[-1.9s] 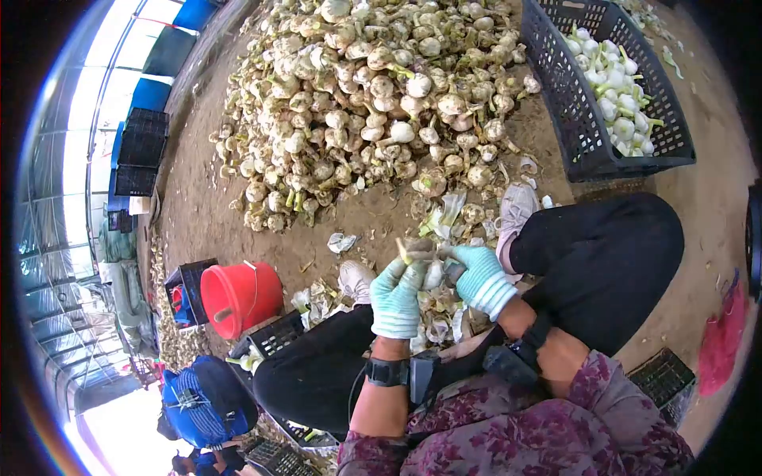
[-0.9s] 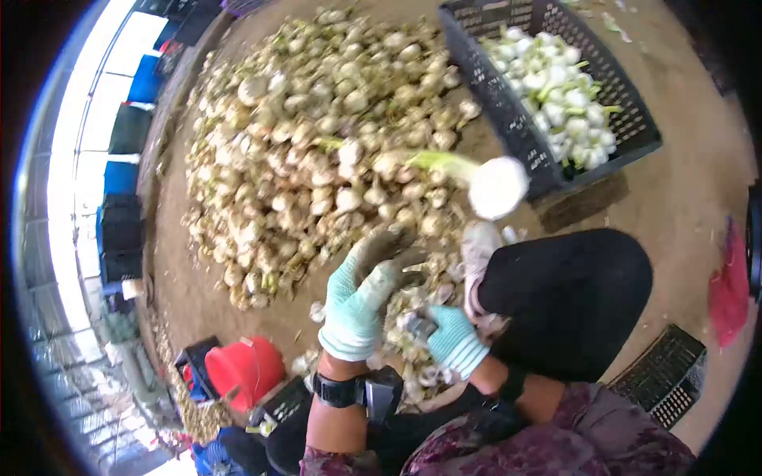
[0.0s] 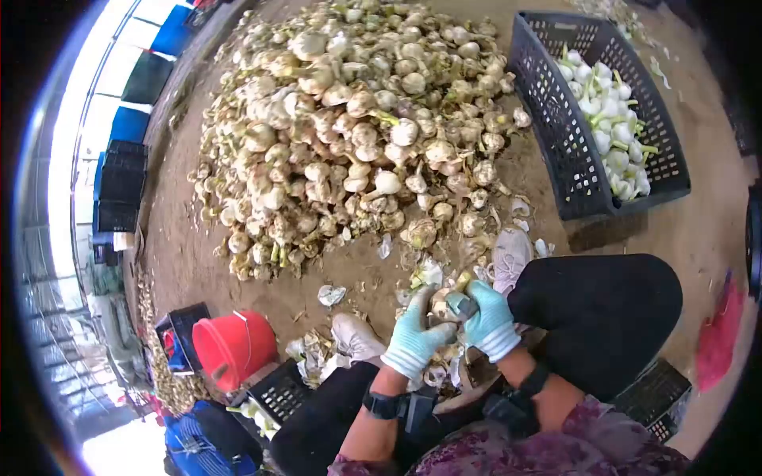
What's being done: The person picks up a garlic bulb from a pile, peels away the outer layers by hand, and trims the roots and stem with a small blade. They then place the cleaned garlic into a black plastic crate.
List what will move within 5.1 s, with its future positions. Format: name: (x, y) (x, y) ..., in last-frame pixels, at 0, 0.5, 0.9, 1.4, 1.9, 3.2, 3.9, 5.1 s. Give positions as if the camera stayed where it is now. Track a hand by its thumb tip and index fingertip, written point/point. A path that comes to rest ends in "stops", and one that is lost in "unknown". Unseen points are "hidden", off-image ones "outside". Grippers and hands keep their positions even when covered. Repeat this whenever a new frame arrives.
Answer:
garlic bulb with short stem: (444, 305) (424, 362) (412, 377) (394, 372) (383, 392) (393, 382) (391, 387) (381, 406)
small gray blade: (462, 306) (449, 349) (441, 368) (441, 374) (462, 337) (448, 344) (441, 350) (429, 389)
left hand: (451, 323)/(436, 287) (438, 378)/(420, 338) (424, 398)/(415, 358) (386, 384)/(390, 353) (381, 408)/(375, 360) (387, 398)/(386, 353) (374, 387)/(384, 361) (326, 384)/(367, 374)
right hand: (454, 299)/(463, 298) (436, 349)/(441, 345) (431, 366)/(434, 359) (433, 369)/(428, 355) (460, 336)/(454, 323) (438, 342)/(440, 329) (433, 343)/(430, 324) (408, 391)/(409, 382)

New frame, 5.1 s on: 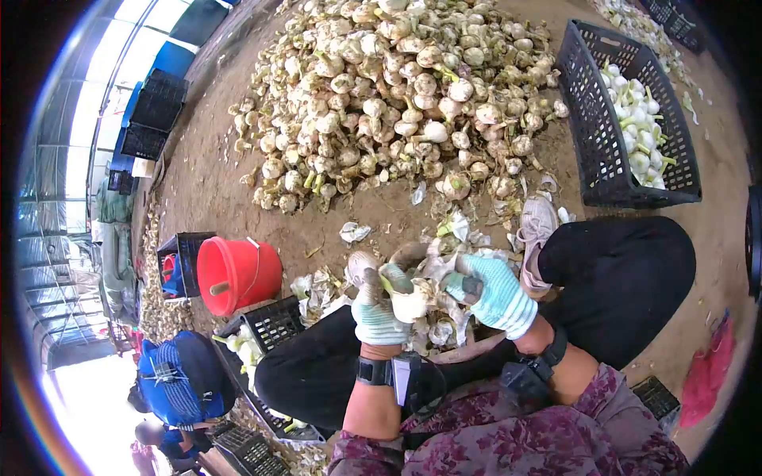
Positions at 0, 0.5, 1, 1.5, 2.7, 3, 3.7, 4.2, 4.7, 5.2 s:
garlic bulb with short stem: (410, 303) (410, 314) (385, 323) (360, 347) (382, 338) (381, 329) (382, 316) (415, 313) (418, 329) (405, 299)
small gray blade: (466, 287) (452, 297) (420, 326) (395, 341) (419, 328) (436, 304) (446, 294) (435, 302) (442, 310) (442, 297)
left hand: (358, 268)/(403, 265) (368, 280)/(407, 278) (332, 285)/(375, 294) (320, 323)/(362, 318) (347, 308)/(378, 316) (342, 301)/(369, 304) (335, 283)/(365, 294) (430, 323)/(409, 276) (419, 345)/(421, 291) (394, 307)/(394, 272)
right hand: (445, 282)/(445, 279) (442, 297)/(432, 284) (412, 319)/(411, 302) (385, 334)/(383, 315) (404, 329)/(395, 313) (416, 306)/(415, 294) (436, 286)/(431, 270) (424, 300)/(430, 291) (432, 310)/(428, 300) (438, 296)/(432, 278)

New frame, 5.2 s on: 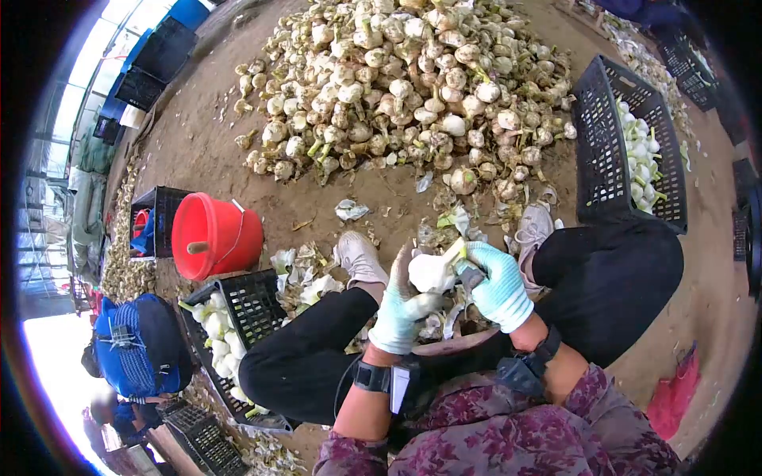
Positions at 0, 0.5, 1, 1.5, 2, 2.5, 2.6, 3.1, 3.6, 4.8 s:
garlic bulb with short stem: (430, 273) (425, 280) (419, 288) (429, 281) (429, 281) (426, 292) (426, 292) (443, 287) (469, 284) (475, 266)
small gray blade: (469, 275) (471, 281) (456, 294) (459, 290) (459, 291) (475, 282) (464, 290) (477, 276) (477, 289) (493, 265)
left hand: (422, 279)/(417, 245) (423, 282)/(417, 253) (432, 310)/(419, 264) (444, 305)/(430, 259) (425, 265)/(417, 252) (406, 269)/(422, 253) (415, 260)/(430, 254) (416, 257)/(434, 261) (468, 257)/(464, 267) (473, 214)/(478, 229)
right hand: (465, 273)/(460, 254) (471, 271)/(466, 262) (441, 287)/(441, 268) (453, 282)/(453, 265) (459, 271)/(459, 267) (466, 266)/(451, 247) (449, 283)/(441, 261) (467, 272)/(462, 261) (466, 289)/(474, 279) (487, 264)/(479, 258)

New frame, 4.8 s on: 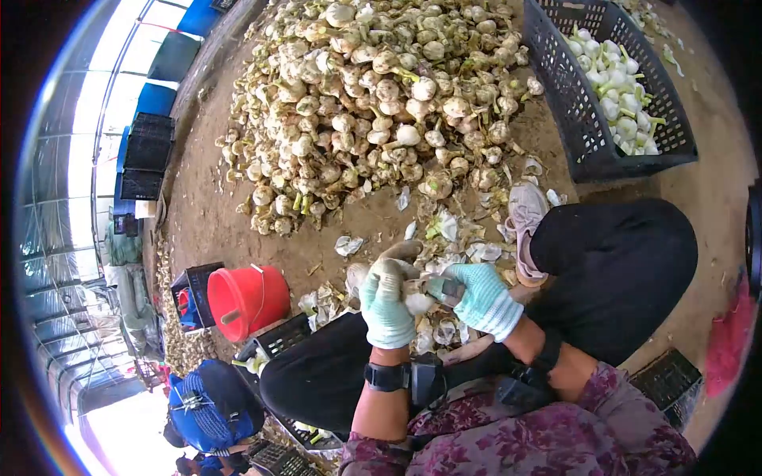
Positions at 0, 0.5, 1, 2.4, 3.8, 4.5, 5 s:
garlic bulb with short stem: (417, 301) (400, 270) (616, 83) hidden hidden hidden hidden
large garlic bulb with thick stem: (437, 186) (437, 186) (437, 186) (421, 303) (425, 298) (400, 318) (413, 327)
small gray blade: (446, 289) (459, 269) (528, 196) (416, 301) (414, 314) (435, 271) (405, 324)
left hand: (384, 264)/(408, 268) (358, 242)/(391, 235) (433, 201)/(414, 186) (409, 331)/(390, 282) (394, 343)/(390, 294) (351, 361)/(362, 309) (347, 343)/(386, 297)
right hand: (438, 291)/(432, 285) (453, 259)/(453, 242) (509, 183)/(512, 185) (404, 297)/(415, 291) (408, 311)/(415, 307) (434, 257)/(429, 256) (394, 328)/(389, 316)

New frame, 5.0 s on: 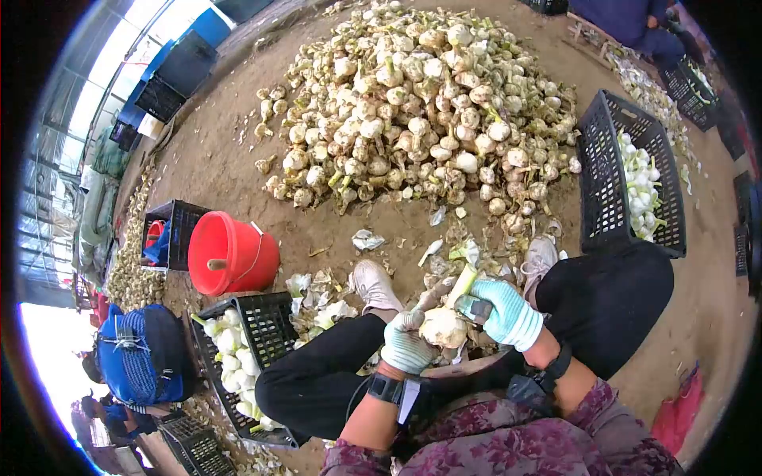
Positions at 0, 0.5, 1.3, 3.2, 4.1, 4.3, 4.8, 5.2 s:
large garlic bulb with thick stem: (443, 326) (441, 304) (426, 317) (410, 319) (318, 332) (211, 360) hidden hidden
white garlic bulb with thin stem: (466, 162) (466, 162) (466, 162) (466, 162) (466, 162) (466, 162) (466, 162) (466, 184)
small gray blade: (475, 308) (477, 296) (475, 322) (465, 306) (446, 317) (456, 300) (445, 300) (489, 244)
left hand: (416, 315)/(451, 284) (449, 317)/(425, 274) (428, 327)/(422, 287) (386, 299)/(407, 291) (283, 317)/(311, 303) (211, 368)/(206, 339) (422, 192)/(423, 190) (450, 175)/(450, 170)
right hand: (465, 310)/(458, 300) (475, 293)/(472, 294) (477, 308)/(470, 304) (468, 279)/(458, 276) (440, 305)/(434, 282) (457, 297)/(439, 286) (441, 297)/(446, 296) (486, 235)/(496, 222)

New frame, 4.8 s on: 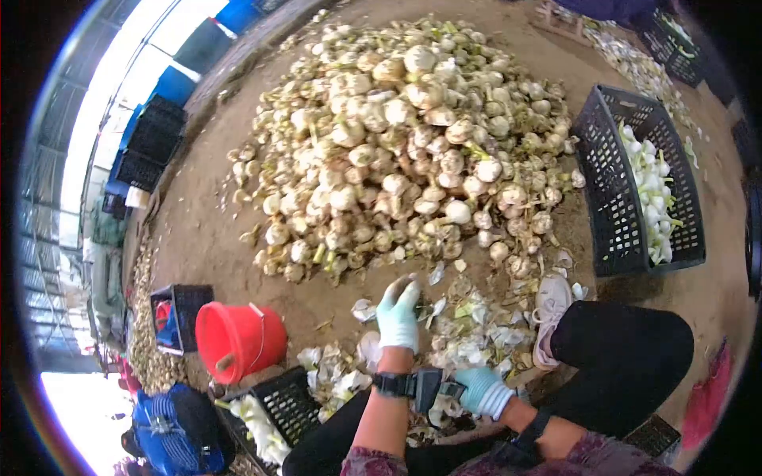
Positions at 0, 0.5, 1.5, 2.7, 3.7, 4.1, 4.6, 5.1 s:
white garlic bulb with thin stem: (457, 212) (460, 245) (464, 400) (477, 385) (469, 370) (493, 343) (669, 239) hidden
small gray blade: (451, 389) (492, 326) (493, 394) (525, 371) (525, 334) (520, 341) (526, 322) (500, 327)
left hand: (409, 284)/(410, 277) (439, 240)/(439, 233) (461, 416)/(461, 383) (465, 416)/(472, 377) (448, 365)/(462, 345) (473, 330)/(493, 321) (529, 252)/(518, 234) (442, 254)/(434, 248)
right hand: (446, 389)/(452, 383) (488, 316)/(498, 295) (490, 390)/(484, 384) (528, 365)/(523, 356) (523, 332)/(521, 329) (517, 337)/(518, 331) (522, 322)/(519, 315) (502, 318)/(498, 321)

